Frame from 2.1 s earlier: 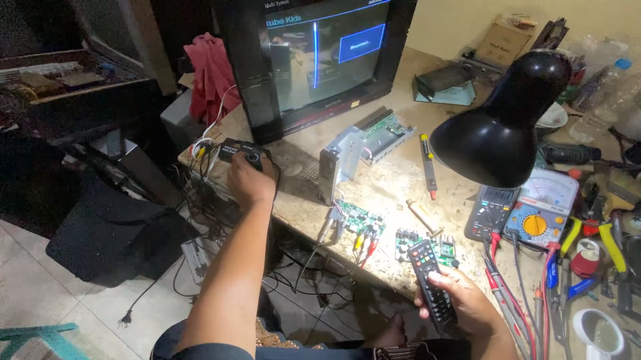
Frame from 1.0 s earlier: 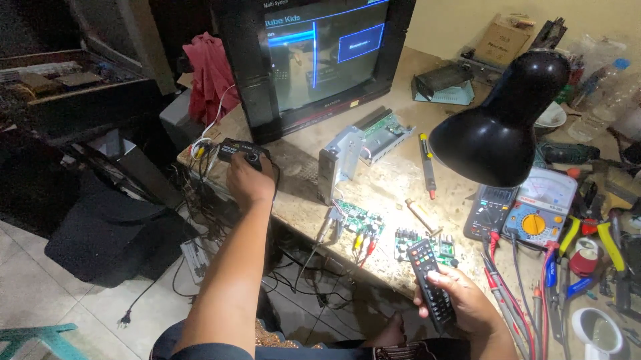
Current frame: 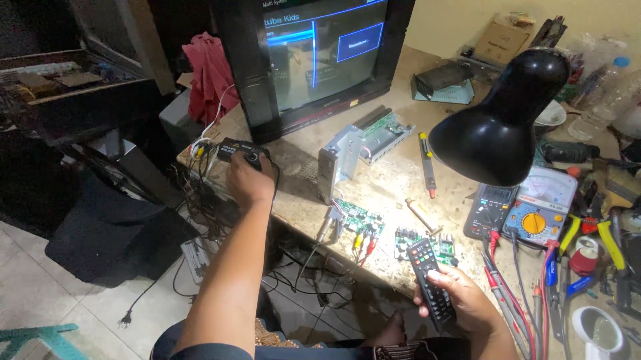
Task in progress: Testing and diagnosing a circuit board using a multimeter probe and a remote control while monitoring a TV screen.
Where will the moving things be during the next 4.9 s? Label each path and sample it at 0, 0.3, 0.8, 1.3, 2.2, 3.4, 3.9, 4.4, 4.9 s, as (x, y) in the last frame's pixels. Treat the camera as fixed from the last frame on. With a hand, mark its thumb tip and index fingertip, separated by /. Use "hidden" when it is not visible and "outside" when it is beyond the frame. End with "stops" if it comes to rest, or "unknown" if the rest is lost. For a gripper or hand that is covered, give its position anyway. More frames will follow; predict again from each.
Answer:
black remote control: (432, 283) (432, 283) (431, 283) (430, 283) (431, 283) (431, 283) (432, 284) (345, 328) (353, 319)
right hand: (428, 275)/(423, 284) (428, 276)/(423, 285) (429, 276)/(423, 284) (428, 276)/(422, 282) (428, 276)/(423, 284) (429, 276)/(424, 282) (429, 275)/(422, 280) (347, 317)/(340, 321) (354, 308)/(345, 317)

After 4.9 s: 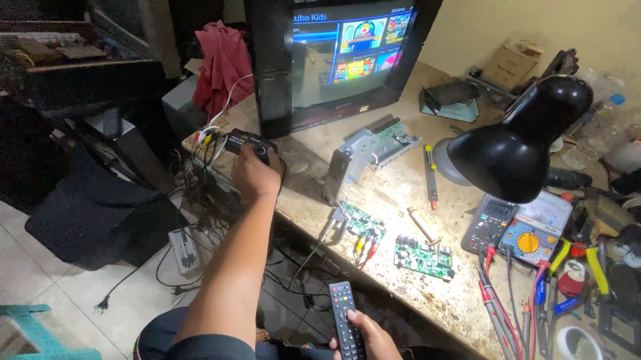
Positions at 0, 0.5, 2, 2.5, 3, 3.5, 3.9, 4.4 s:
black remote control: (347, 321) (352, 320) (349, 330) (350, 343) (341, 354) (349, 342) (347, 341) (401, 331)
right hand: (348, 310)/(338, 318) (354, 309)/(339, 317) (346, 317)/(337, 320) (346, 321)/(341, 331) (324, 348)/(332, 349) (340, 328)/(331, 337) (336, 328)/(329, 336) (388, 346)/(392, 302)

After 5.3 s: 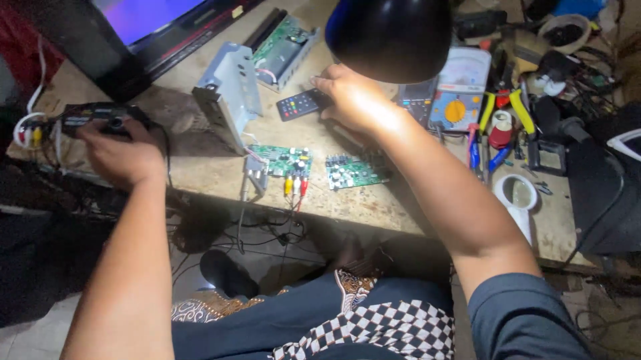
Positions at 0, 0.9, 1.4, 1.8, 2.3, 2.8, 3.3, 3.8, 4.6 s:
left hand: (125, 126)/(103, 125) (149, 231)/(149, 230) (300, 277)/(289, 261) (297, 280)/(285, 273) (291, 280)/(278, 267) (289, 282)/(275, 267) (289, 283)/(275, 268) (290, 285)/(275, 269) (290, 286)/(270, 265)
right hand: (326, 119)/(314, 78) (441, 216)/(452, 195) (298, 196)/(298, 162) (270, 185)/(266, 148) (272, 189)/(266, 150) (272, 189)/(265, 152) (269, 190)/(264, 152) (261, 198)/(262, 151) (262, 200)/(265, 160)

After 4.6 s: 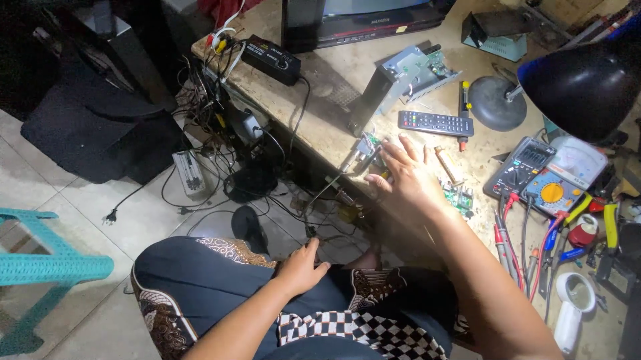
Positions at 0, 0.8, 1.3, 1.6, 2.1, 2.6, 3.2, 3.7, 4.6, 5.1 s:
grey test probe with red tip and lead: (502, 252) (502, 252) (502, 252) (502, 252) (502, 252) (502, 252) (493, 253) (491, 274) (406, 254) (410, 246)
grey test probe with black lead: (506, 240) (506, 240) (506, 240) (506, 240) (506, 240) (506, 240) (501, 240) (480, 255) (453, 238) (403, 217)
left hand: (329, 263)/(317, 238) (329, 264)/(323, 245) (329, 266)/(322, 246) (330, 267)/(320, 246) (322, 269)/(314, 249) (326, 270)/(320, 255) (338, 267)/(334, 254) (343, 268)/(342, 255) (402, 230)/(409, 216) (402, 218)/(393, 232)
right hand: (366, 175)/(379, 147) (385, 153)/(389, 142) (381, 152)/(380, 153) (385, 152)/(382, 151) (400, 174)/(399, 161) (458, 250)/(464, 249) (488, 261)/(496, 252) (478, 269)/(486, 265) (449, 260)/(455, 257) (408, 240)/(400, 222)

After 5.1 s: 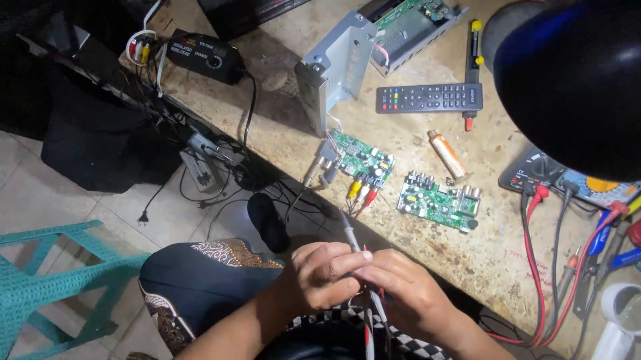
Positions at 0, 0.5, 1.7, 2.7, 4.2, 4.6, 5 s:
grey test probe with red tip and lead: (368, 305) (395, 286) (431, 137) (580, 182) hidden (595, 150) outside
grey test probe with black lead: (361, 265) (330, 267) (314, 215) (324, 222) stops
black desk lamp: (573, 85) (573, 85) (573, 85) (573, 85) hidden (539, 59) (539, 59)
left hand: (356, 270)/(350, 282) (333, 250)/(339, 240) (331, 205)/(330, 197) (339, 209)/(338, 201) stops
right hand: (368, 294)/(356, 271) (383, 245)/(391, 233) (395, 143)/(395, 144) (600, 136)/(608, 127) unknown

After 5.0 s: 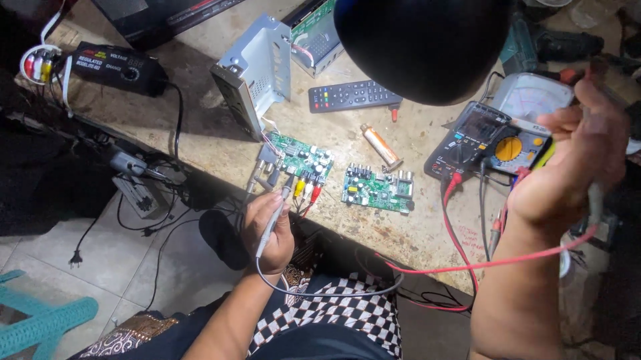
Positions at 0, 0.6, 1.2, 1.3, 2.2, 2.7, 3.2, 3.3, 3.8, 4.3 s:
grey test probe with red tip and lead: (594, 150) (355, 122) (356, 130) (358, 128) (348, 133) (345, 135) stops
right hand: (583, 128)/(565, 92) (324, 130)/(319, 133) (327, 134)/(325, 139) (328, 134)/(327, 139) (320, 137)/(320, 144) (318, 142)/(318, 147) (312, 144)/(312, 146) (312, 143)/(312, 144) (319, 148)/(318, 144) (319, 148)/(319, 145)

